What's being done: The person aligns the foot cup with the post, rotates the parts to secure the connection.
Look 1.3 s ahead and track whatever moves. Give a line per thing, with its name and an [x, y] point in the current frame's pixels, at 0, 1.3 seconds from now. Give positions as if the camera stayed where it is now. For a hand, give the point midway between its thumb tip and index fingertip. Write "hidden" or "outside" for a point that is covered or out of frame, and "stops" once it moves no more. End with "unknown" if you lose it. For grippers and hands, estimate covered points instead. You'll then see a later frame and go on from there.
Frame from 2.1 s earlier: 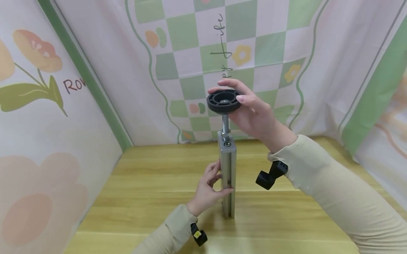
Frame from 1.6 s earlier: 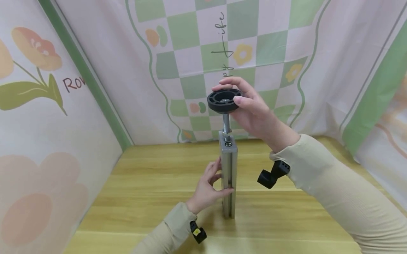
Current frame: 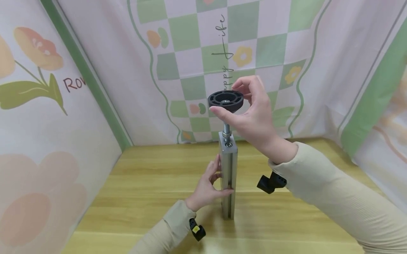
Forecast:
right hand: [231, 100] [238, 88]

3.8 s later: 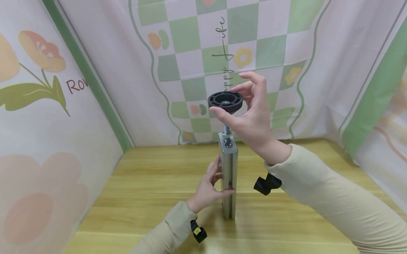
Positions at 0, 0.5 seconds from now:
right hand: [234, 94] [237, 85]

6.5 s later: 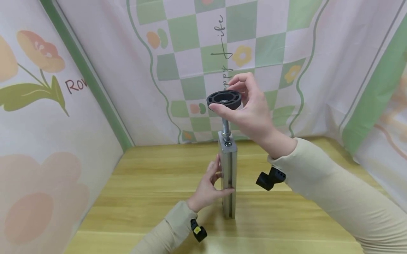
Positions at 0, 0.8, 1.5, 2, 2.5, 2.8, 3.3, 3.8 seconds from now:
silver aluminum post: [228, 175] [228, 168] stops
right hand: [230, 97] [239, 84] [236, 87] [234, 90] [233, 94] [231, 93] [235, 84] [231, 84]

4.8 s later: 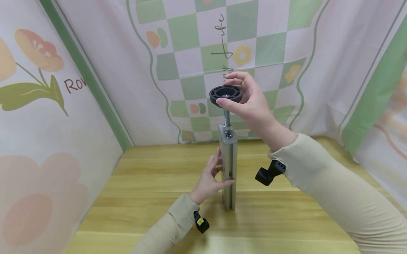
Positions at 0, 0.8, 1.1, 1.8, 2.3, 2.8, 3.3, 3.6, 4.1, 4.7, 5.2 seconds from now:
right hand: [230, 90] [229, 90] [235, 83] [233, 87] [233, 91] [231, 92] [229, 92] [234, 82] [236, 86] [238, 89] [234, 93]

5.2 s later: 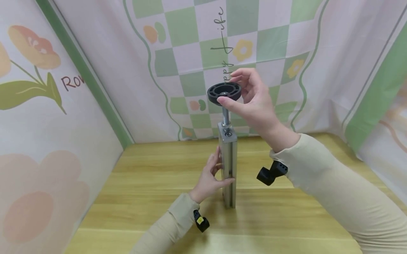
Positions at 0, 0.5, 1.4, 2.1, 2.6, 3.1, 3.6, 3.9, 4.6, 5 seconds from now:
right hand: [234, 89] [232, 92] [236, 79] [233, 84] [234, 86] [232, 88] [235, 87] [233, 89] [229, 91] [232, 83]

